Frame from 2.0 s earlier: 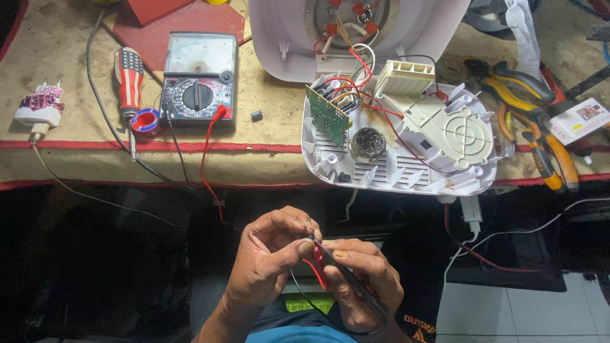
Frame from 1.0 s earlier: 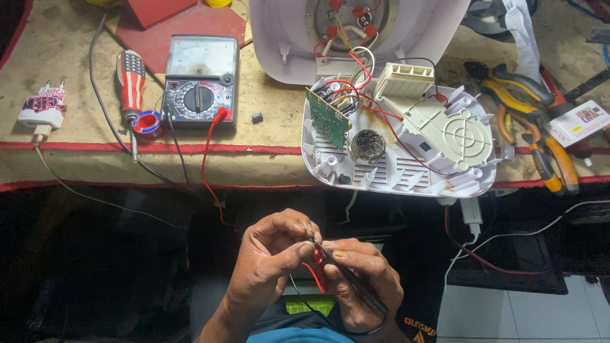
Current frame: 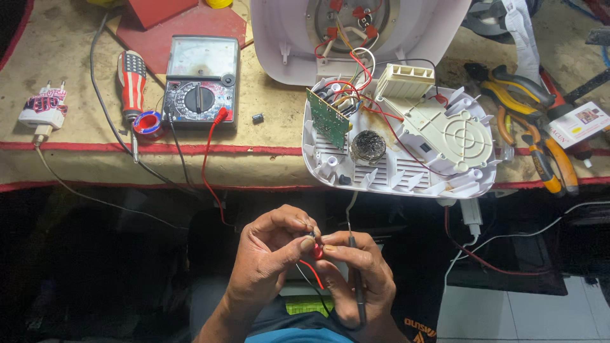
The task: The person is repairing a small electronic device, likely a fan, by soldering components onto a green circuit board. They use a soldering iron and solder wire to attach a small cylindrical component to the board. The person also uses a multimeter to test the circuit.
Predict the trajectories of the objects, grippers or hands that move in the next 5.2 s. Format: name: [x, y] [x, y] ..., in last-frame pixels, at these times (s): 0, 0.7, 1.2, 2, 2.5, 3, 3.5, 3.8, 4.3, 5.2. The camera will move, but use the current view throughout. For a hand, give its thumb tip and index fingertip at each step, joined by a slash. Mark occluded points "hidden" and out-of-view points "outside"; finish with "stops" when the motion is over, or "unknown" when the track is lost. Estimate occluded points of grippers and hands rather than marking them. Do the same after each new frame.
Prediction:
green circuit board: [328, 118] [328, 118] [328, 118] [340, 102] [356, 40] [333, 44] [331, 43] [332, 40] stops
small cylindrical capacitor: [311, 235] [323, 230] [357, 214] [379, 147] [392, 109] [357, 79] [345, 61] [345, 62] [340, 56] [327, 39]
left hand: [311, 245]/[306, 233] [318, 239]/[315, 226] [337, 225]/[340, 192] [347, 136]/[358, 76] [341, 56]/[349, 42] [310, 37]/[328, 20] [308, 34]/[331, 25] [304, 36]/[323, 19] stops
right hand: [321, 265]/[326, 253] [331, 254]/[337, 225] [364, 223]/[367, 216] [360, 106]/[362, 106] [396, 111]/[397, 101] [350, 91]/[351, 55] [335, 78]/[349, 58] [334, 79]/[353, 62] [339, 67]/[345, 55] [329, 45]/[333, 32]

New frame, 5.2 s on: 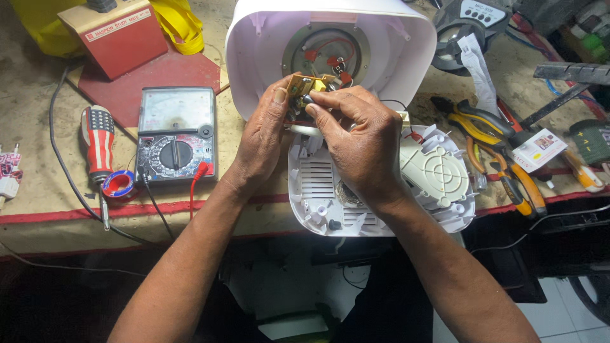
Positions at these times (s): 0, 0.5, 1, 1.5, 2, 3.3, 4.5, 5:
green circuit board: [305, 93] [304, 92] [304, 93] [306, 93] [307, 92] [308, 93] [321, 98] [321, 97]
small cylindrical capacitor: [240, 170] [240, 170] [240, 170] [240, 170] [240, 170] [240, 170] [240, 170] [265, 173]
left hand: [279, 94]/[298, 76] [279, 96]/[295, 73] [279, 97]/[295, 72] [283, 99]/[300, 74] [288, 101]/[306, 73] [289, 106]/[311, 82] [308, 89]/[335, 86] [306, 86]/[324, 84]
right hand: [309, 104]/[312, 93] [311, 104]/[312, 95] [309, 104]/[310, 96] [308, 105]/[311, 94] [310, 101]/[311, 91] [304, 104]/[308, 97] [241, 213]/[232, 197] [238, 178]/[236, 175]

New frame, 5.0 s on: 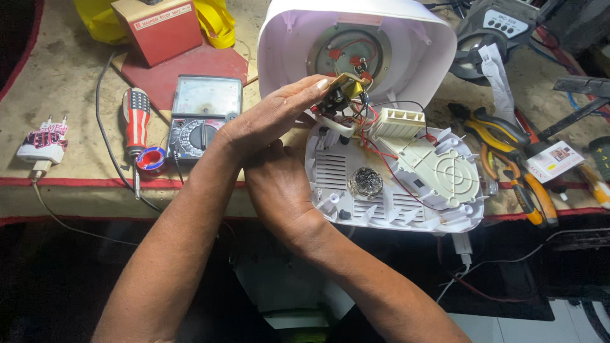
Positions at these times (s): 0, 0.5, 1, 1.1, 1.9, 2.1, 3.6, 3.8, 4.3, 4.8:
green circuit board: [342, 91] [342, 89] [338, 88] [336, 88] [334, 88] [331, 87] [326, 89] [325, 88] stops
small cylindrical capacitor: [285, 156] [320, 161] [368, 100] [368, 101] [357, 106] [356, 104] [335, 83] stops
left hand: [330, 80]/[346, 80] [319, 89]/[336, 68] [334, 101]/[335, 74] [332, 98]/[333, 72] [329, 98]/[330, 71] stops
right hand: [259, 164]/[257, 161] [325, 172]/[321, 156] [375, 110]/[372, 99] [375, 110]/[371, 98] [353, 118]/[364, 103] [358, 113]/[361, 99] [338, 89]/[341, 78] stops

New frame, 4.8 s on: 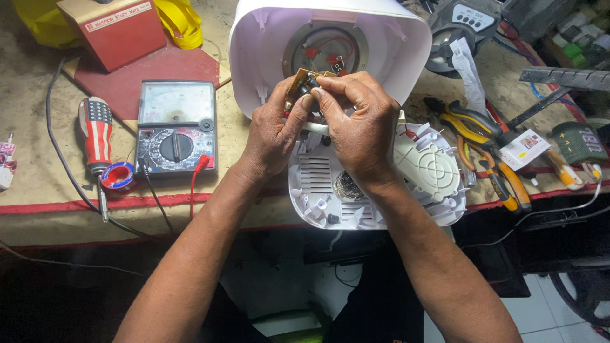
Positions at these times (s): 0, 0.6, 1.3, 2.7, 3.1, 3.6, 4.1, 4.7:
green circuit board: [304, 85] [305, 87] [307, 88] [309, 91] [310, 91] [310, 91] [315, 97] [324, 115]
left hand: [305, 97]/[307, 72] [307, 100]/[310, 75] [310, 102]/[309, 73] [312, 107]/[313, 76] [313, 108]/[316, 80] [311, 110]/[315, 84] [315, 117]/[320, 93] [326, 133]/[325, 109]
right hand: [317, 86]/[318, 78] [318, 87]/[319, 78] [317, 93]/[313, 92] [321, 94]/[318, 97] [321, 95]/[317, 98] [318, 95]/[314, 98] [323, 100]/[310, 74] [335, 136]/[326, 123]

